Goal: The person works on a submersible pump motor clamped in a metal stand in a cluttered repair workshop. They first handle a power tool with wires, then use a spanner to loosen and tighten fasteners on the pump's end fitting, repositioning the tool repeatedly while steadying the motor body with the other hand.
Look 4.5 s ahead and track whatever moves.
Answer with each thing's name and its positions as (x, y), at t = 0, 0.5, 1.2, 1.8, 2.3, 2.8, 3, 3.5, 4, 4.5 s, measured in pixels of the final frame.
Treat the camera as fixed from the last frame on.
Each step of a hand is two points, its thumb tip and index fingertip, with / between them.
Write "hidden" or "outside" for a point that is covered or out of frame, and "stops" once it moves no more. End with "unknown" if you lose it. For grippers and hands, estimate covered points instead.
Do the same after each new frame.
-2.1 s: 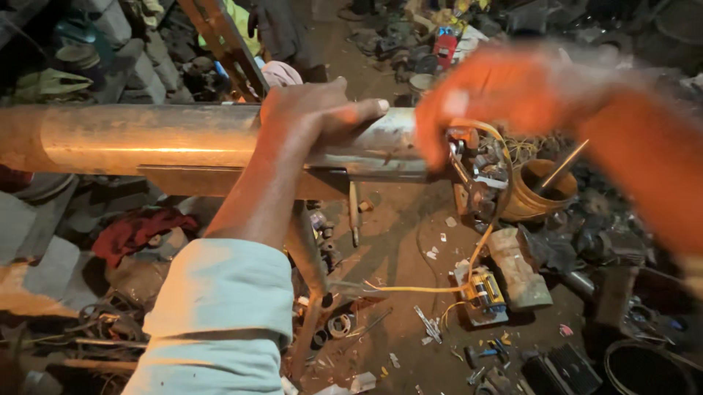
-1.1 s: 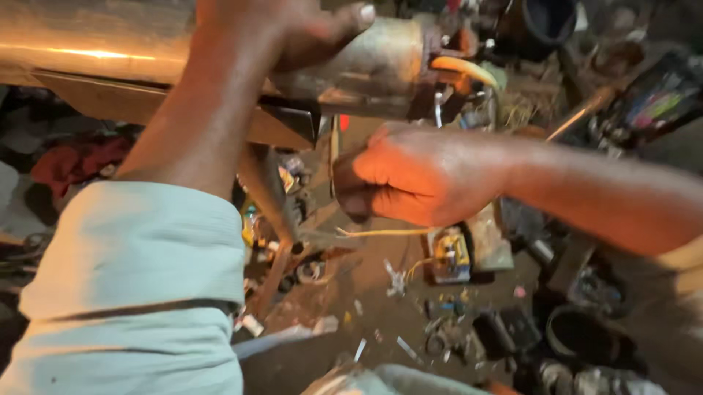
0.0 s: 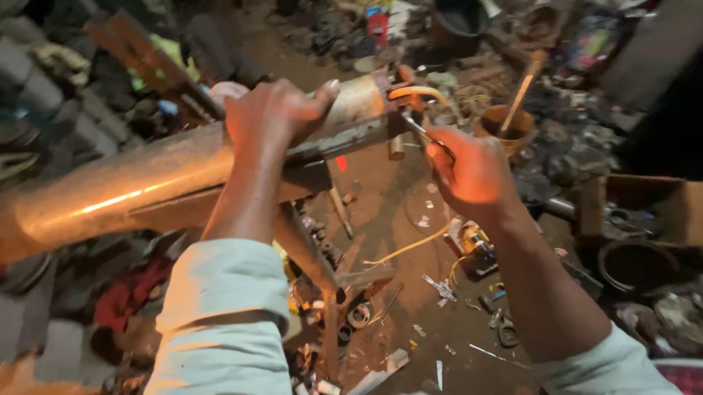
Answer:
steel submersible pump motor: (198, 167) (194, 164) (196, 162) (200, 166) (209, 167) (212, 161) (209, 161) (197, 179) (228, 160) (242, 141)
steel spanner: (426, 135) (447, 135) (436, 126) (440, 144) (425, 160) (416, 183) (419, 182) (489, 97) (413, 46) (370, 55)
left hand: (330, 88)/(286, 109) (339, 86)/(300, 101) (339, 86)/(300, 101) (330, 85)/(281, 102) (382, 107)/(373, 65) (383, 137)/(359, 93) (384, 136)/(356, 71) (341, 113)/(299, 120) (348, 128)/(299, 108) (348, 130)/(294, 102)
right hand: (426, 147)/(424, 136) (456, 139)/(456, 129) (446, 136)/(445, 128) (461, 164)/(452, 152) (440, 172)/(430, 172) (431, 196)/(423, 195) (439, 199)/(432, 194) (511, 107)/(500, 96) (431, 44)/(418, 44) (380, 43)/(369, 55)

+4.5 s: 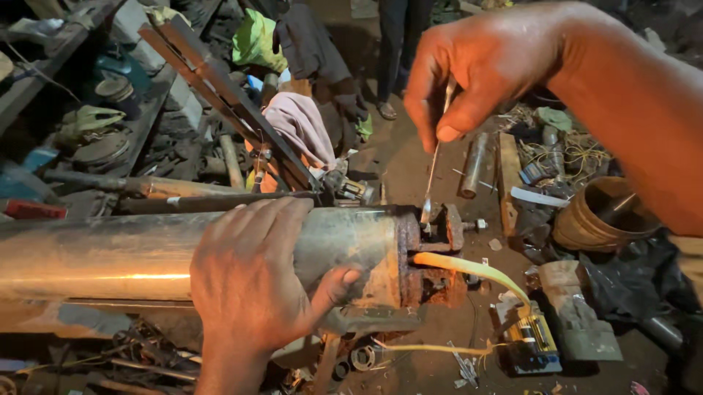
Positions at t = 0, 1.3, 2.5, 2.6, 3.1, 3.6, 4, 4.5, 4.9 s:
steel submersible pump motor: (198, 259) (174, 257) (144, 275) (162, 265) (170, 252) (172, 251) (178, 248) (190, 240) (180, 250)
steel spanner: (437, 148) hidden (397, 368) (391, 360) (488, 357) (428, 339) (397, 350) outside (397, 375)
left hand: (358, 265)/(302, 200) (364, 260)/(304, 198) (349, 254)/(321, 165) (363, 223)/(334, 148) (366, 219)/(326, 202) (369, 212)/(328, 197) (371, 211)/(332, 199) (338, 204)/(303, 194) (331, 207)/(295, 198)
right hand: (453, 142)/(435, 149) (516, 126)/(478, 180) outside outside outside outside outside outside outside

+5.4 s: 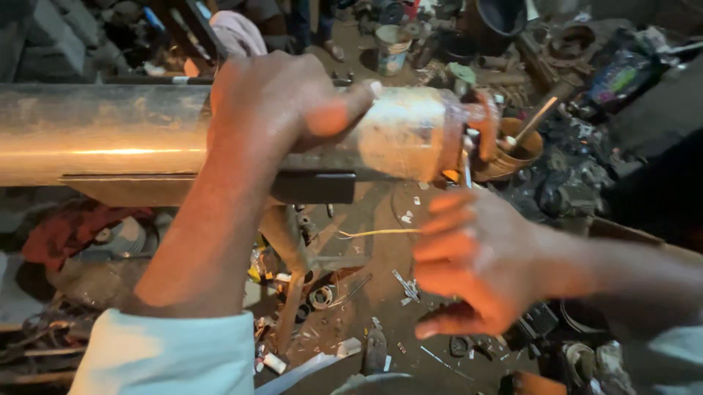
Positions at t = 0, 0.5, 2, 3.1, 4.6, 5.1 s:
steel submersible pump motor: (220, 132) (217, 135) (207, 134) (207, 130) (220, 132) (198, 129)
steel spanner: (467, 176) (478, 177) hidden (533, 145) (473, 180) (509, 161)
left hand: (366, 93)/(305, 119) (362, 92)/(298, 117) (377, 85)/(310, 116) (383, 87)/(308, 117) (389, 90)/(324, 66) (378, 86)/(309, 103)
right hand: (425, 332)/(466, 274) (473, 320)/(513, 282) (642, 98)/(566, 155) (682, 227)/(625, 216) (459, 299)/(495, 267) outside/(609, 198)

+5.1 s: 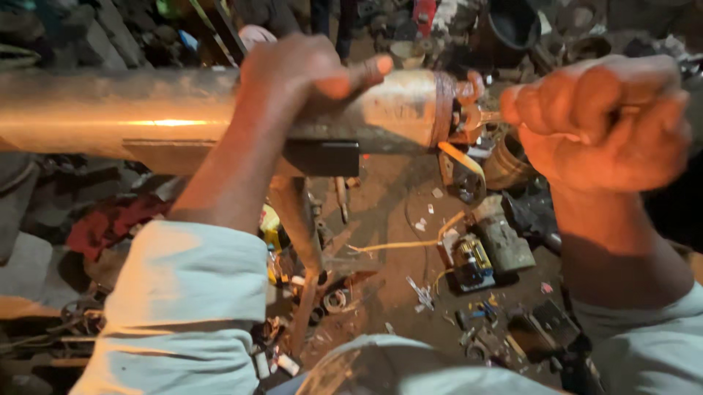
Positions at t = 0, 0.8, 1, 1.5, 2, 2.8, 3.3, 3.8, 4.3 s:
steel submersible pump motor: (225, 110) (207, 111) (204, 112) (205, 111) (205, 110) (201, 108) (205, 110) (224, 112) (223, 112)
steel spanner: (494, 115) (491, 134) (491, 109) (477, 121) (463, 132) (507, 105) (488, 117) (469, 130) (472, 141)
left hand: (383, 69)/(322, 90) (387, 71)/(323, 89) (387, 72)/(323, 90) (384, 72)/(317, 88) (385, 73)/(317, 100) (388, 68)/(326, 80) (390, 70)/(328, 81) (387, 75)/(321, 94) (389, 86)/(323, 104)
right hand: (666, 120)/(589, 148) (554, 198)/(535, 193) (623, 97)/(573, 130) (542, 107)/(528, 127) (426, 229)/(471, 219) (659, 92)/(579, 139) (529, 34)/(515, 100) (484, 200)/(498, 199) (468, 258)/(489, 238)

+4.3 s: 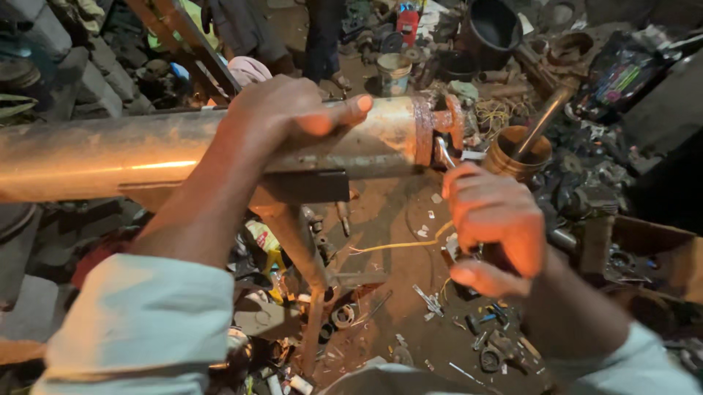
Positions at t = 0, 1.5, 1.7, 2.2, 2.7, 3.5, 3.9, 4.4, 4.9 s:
steel submersible pump motor: (214, 148) (209, 161) (205, 154) (216, 152) (227, 148) (202, 158) (225, 150) (216, 162) (207, 159)
steel spanner: (448, 160) (430, 193) (433, 174) (468, 179) (450, 177) (450, 158) (441, 179) (447, 191) (435, 154)
left hand: (369, 110)/(310, 130) (373, 128)/(320, 113) (372, 128)/(314, 112) (365, 129)/(300, 119) (350, 127)/(285, 119) (370, 126)/(309, 116) (373, 135)/(309, 122) (369, 125)/(303, 109) (364, 121)/(302, 105)
right hand: (454, 272)/(474, 250) (454, 189)/(507, 181) (429, 191)/(471, 185) (459, 209)/(461, 204) (458, 200)/(464, 194) (456, 186)/(462, 182) (446, 190)/(451, 191) (453, 213)/(456, 188) (456, 195)/(455, 176)

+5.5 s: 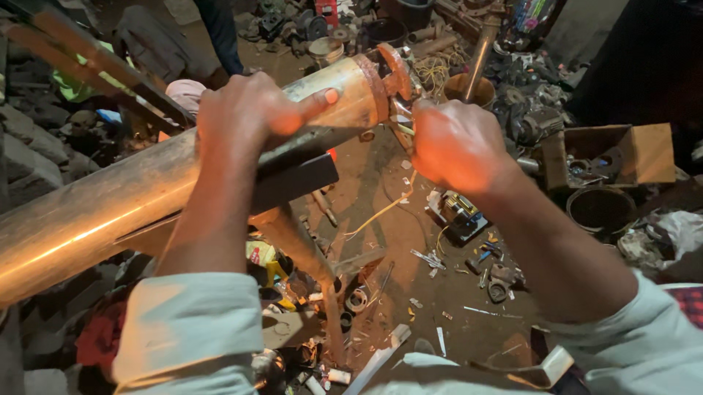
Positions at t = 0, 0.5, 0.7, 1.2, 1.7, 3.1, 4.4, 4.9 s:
steel submersible pump motor: (187, 178) (203, 173) (207, 163) (186, 179) (188, 173) (203, 173) (192, 173) (192, 173)
steel spanner: (406, 113) (395, 140) (405, 142) (408, 115) (404, 108) (405, 151) (401, 133) (428, 133)
left hand: (335, 98)/(263, 104) (322, 116)/(264, 124) (319, 115)/(278, 114) (313, 103)/(255, 111) (366, 152)/(390, 149) (315, 68)/(274, 94) (361, 118)/(376, 128) (362, 122)/(375, 126)
right hand: (417, 154)/(424, 131) (404, 157)/(405, 146) (413, 161)/(415, 146) (432, 149)/(429, 136) (421, 135)/(415, 112) (406, 166)/(408, 154) (409, 158)/(413, 147) (443, 149)/(439, 141)

